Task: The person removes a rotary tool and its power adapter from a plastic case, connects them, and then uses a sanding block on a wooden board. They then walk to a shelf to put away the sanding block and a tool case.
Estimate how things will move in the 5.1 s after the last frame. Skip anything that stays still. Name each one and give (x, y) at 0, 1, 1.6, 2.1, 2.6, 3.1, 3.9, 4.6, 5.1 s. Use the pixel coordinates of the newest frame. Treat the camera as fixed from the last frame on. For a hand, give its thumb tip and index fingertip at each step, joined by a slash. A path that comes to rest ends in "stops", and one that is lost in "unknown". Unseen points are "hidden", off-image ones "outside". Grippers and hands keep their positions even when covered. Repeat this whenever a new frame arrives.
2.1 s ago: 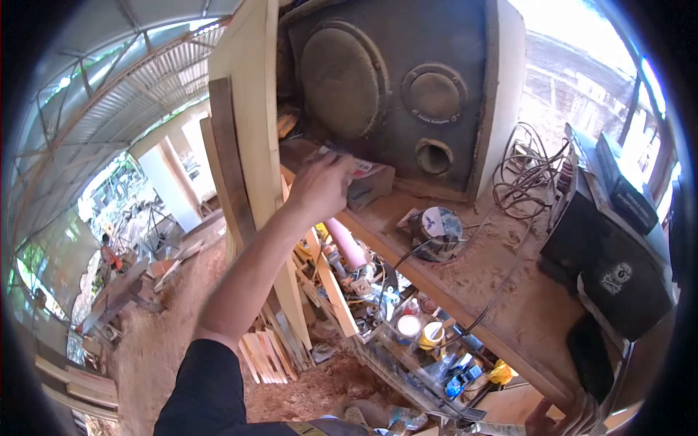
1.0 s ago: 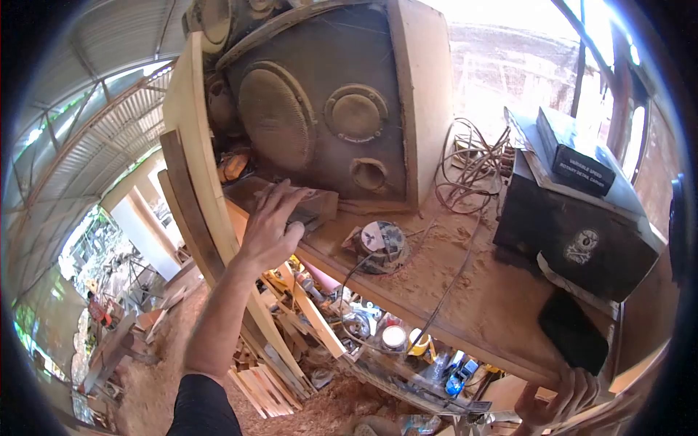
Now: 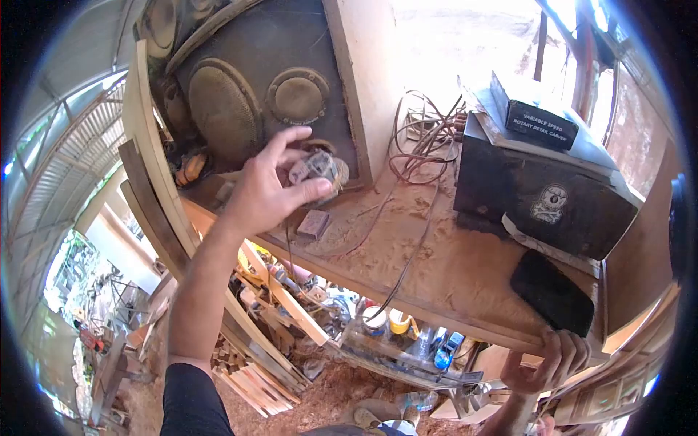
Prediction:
small round wired device with white logo: (320, 174) (285, 204) hidden hidden (281, 207) stops
small reddish-brown matchbox: (314, 225) (314, 225) (314, 223) (336, 194) (348, 205) (293, 235) (295, 293) hidden hidden
left hand: (329, 188)/(311, 135) (291, 220)/(280, 180) (303, 227)/(323, 200) (331, 209)/(345, 174) (352, 232)/(362, 214) (309, 260)/(275, 215) (299, 314)/(291, 285) (349, 424)/(347, 423) outside/(363, 435)
right hand: (531, 343)/(553, 328) (530, 341)/(553, 329) (529, 342)/(552, 329) (533, 345)/(550, 334) (532, 353)/(552, 339) (534, 357)/(554, 349) (535, 350)/(553, 338) (528, 339)/(548, 327) (525, 335)/(548, 326)

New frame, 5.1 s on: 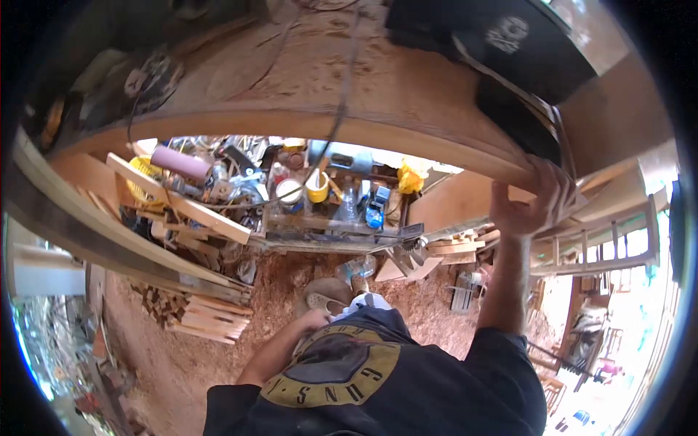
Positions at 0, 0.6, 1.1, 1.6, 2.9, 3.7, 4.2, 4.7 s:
small reddish-brown matchbox: hidden hidden hidden hidden hidden (163, 260) (219, 86) (193, 86)
left hand: (330, 327)/(331, 323) (323, 331)/(326, 331) (318, 330)/(322, 329) (314, 333)/(319, 329) (297, 301)/(299, 309) (178, 262)/(139, 230) (233, 118)/(210, 48) (270, 77)/(244, 79)

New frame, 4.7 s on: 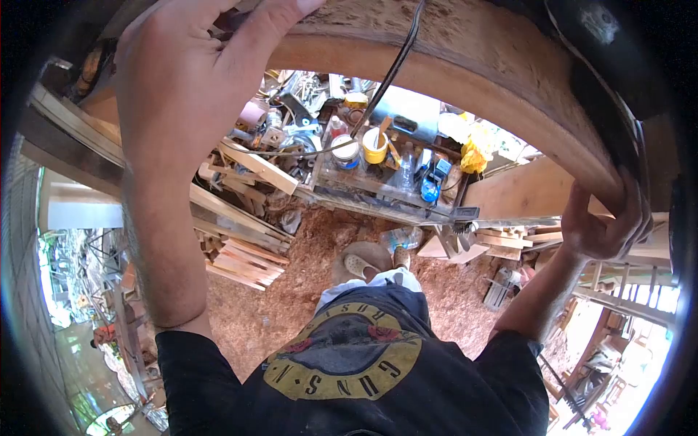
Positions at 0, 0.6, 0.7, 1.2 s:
small reddish-brown matchbox: (231, 20) (273, 17) (273, 17) hidden
left hand: outside (308, 236)/(303, 222) (349, 246)/(347, 238) (384, 289)/(377, 295)

